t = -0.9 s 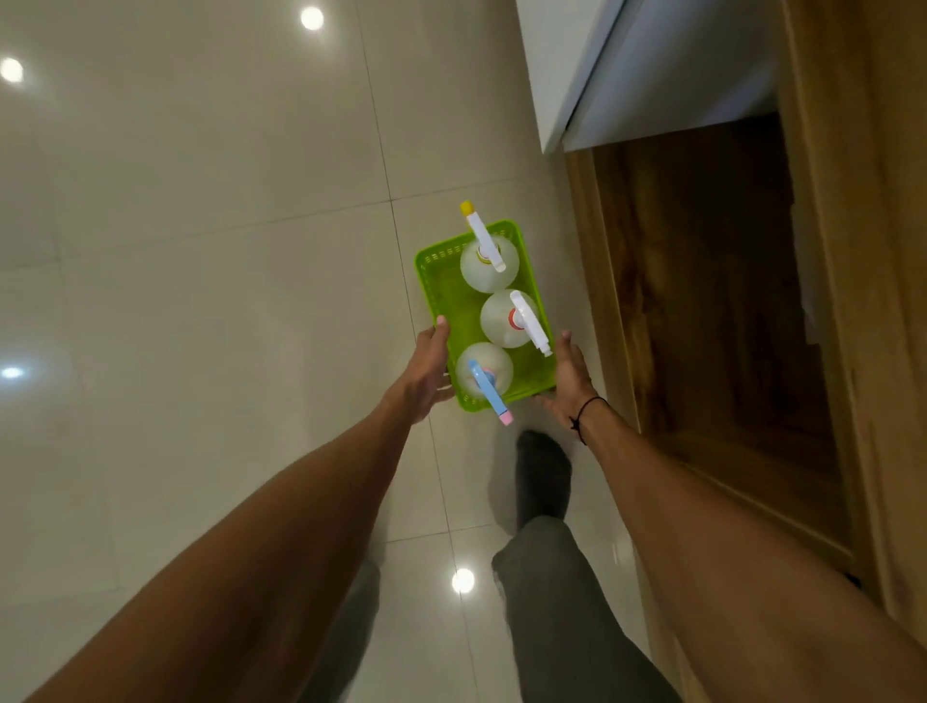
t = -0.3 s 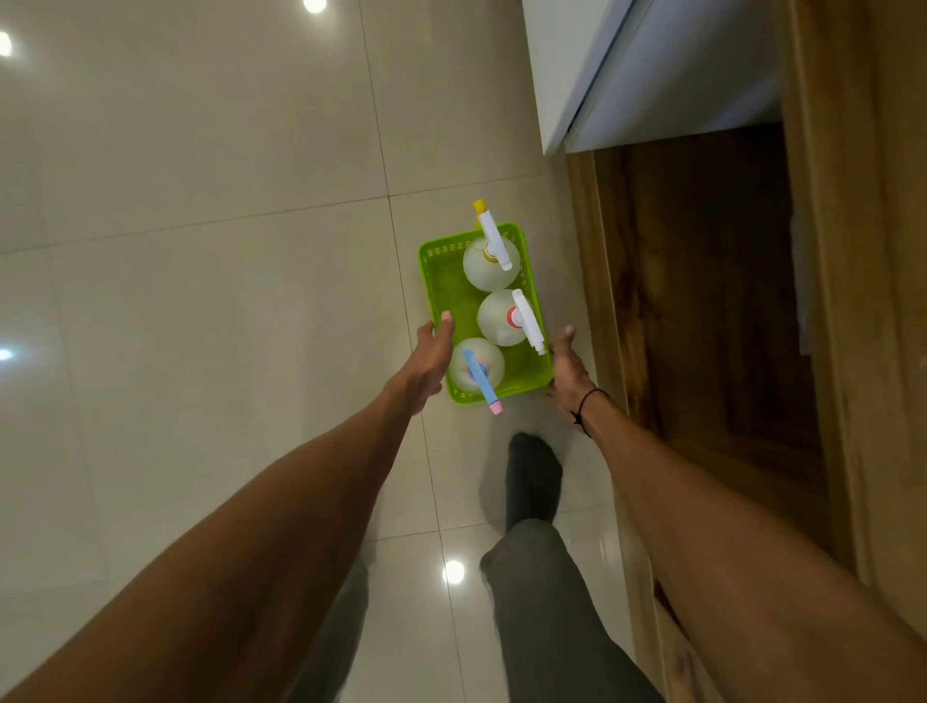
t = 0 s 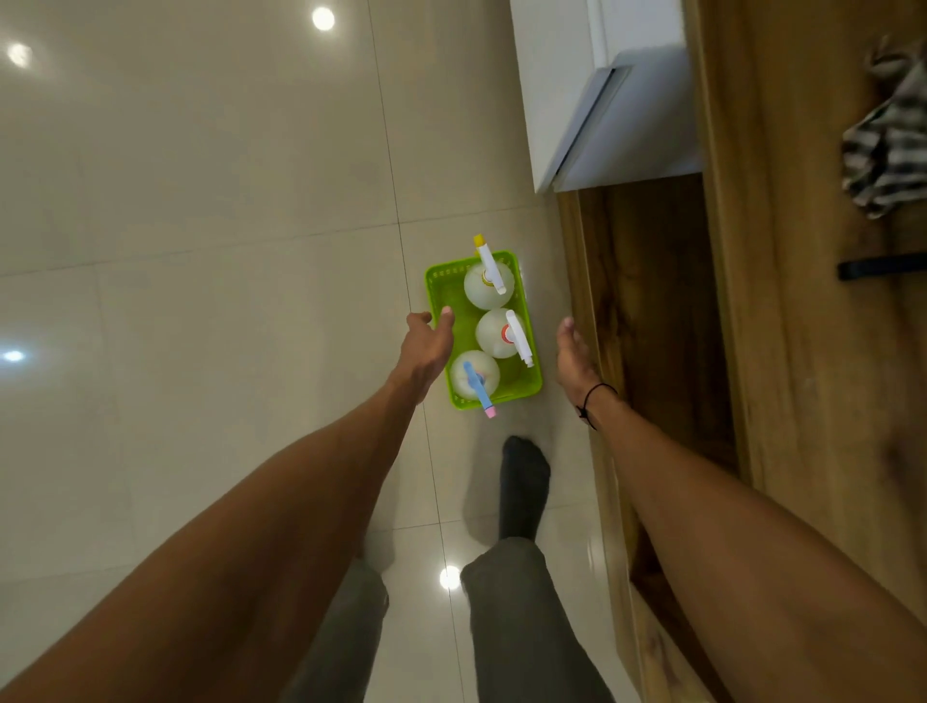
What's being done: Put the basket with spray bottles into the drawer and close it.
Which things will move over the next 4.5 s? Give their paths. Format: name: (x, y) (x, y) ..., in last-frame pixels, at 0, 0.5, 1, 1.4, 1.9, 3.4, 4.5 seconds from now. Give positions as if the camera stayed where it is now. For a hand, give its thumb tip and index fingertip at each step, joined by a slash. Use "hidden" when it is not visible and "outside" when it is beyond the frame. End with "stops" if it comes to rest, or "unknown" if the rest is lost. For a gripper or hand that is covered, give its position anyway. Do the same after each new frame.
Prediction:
green plastic basket with spray bottles: (484, 329) (484, 329) (484, 329) (484, 329) (484, 329) (481, 328) (473, 308)
white drawer: (558, 80) (558, 80) outside outside outside (449, 20) (449, 20)
left hand: (447, 308)/(430, 318) (479, 207)/(469, 230) (493, 109)/(499, 152) (487, 44)/(493, 89) (394, 3)/(444, 55) (423, 279)/(419, 292) (389, 268)/(398, 308)
right hand: (565, 318)/(560, 328) (600, 175)/(600, 183) (572, 99)/(589, 106) (541, 112)/(571, 90) (439, 83)/(432, 115) (516, 272)/(519, 279) (540, 226)/(531, 258)

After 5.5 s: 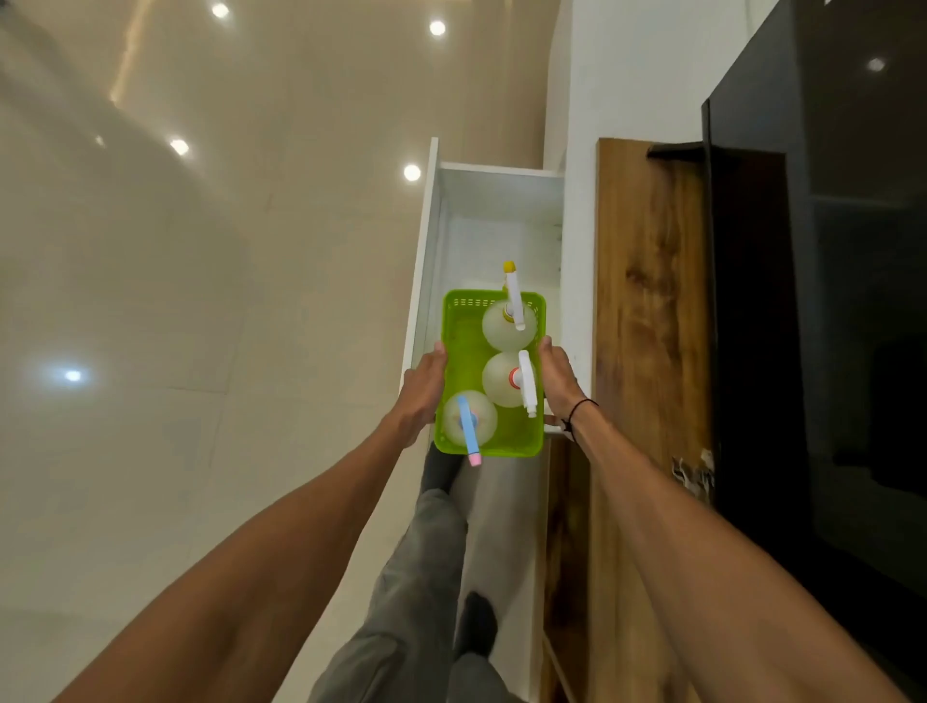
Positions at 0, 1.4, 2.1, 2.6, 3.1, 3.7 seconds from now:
green plastic basket with spray bottles: (491, 373) (491, 298) (489, 280) stops
white drawer: (490, 283) (490, 283) (492, 294) (493, 296) (515, 297) (534, 293)
left hand: (439, 338)/(448, 354) (462, 277)/(466, 291) (421, 238)/(423, 247) (426, 247)/(420, 267) (469, 260)/(458, 266) (534, 273)/(527, 279)
right hand: (544, 336)/(532, 354) (529, 278)/(514, 295) (482, 288)/(497, 288) (419, 334)/(413, 316) (457, 337)/(445, 312) (518, 347)/(518, 323)

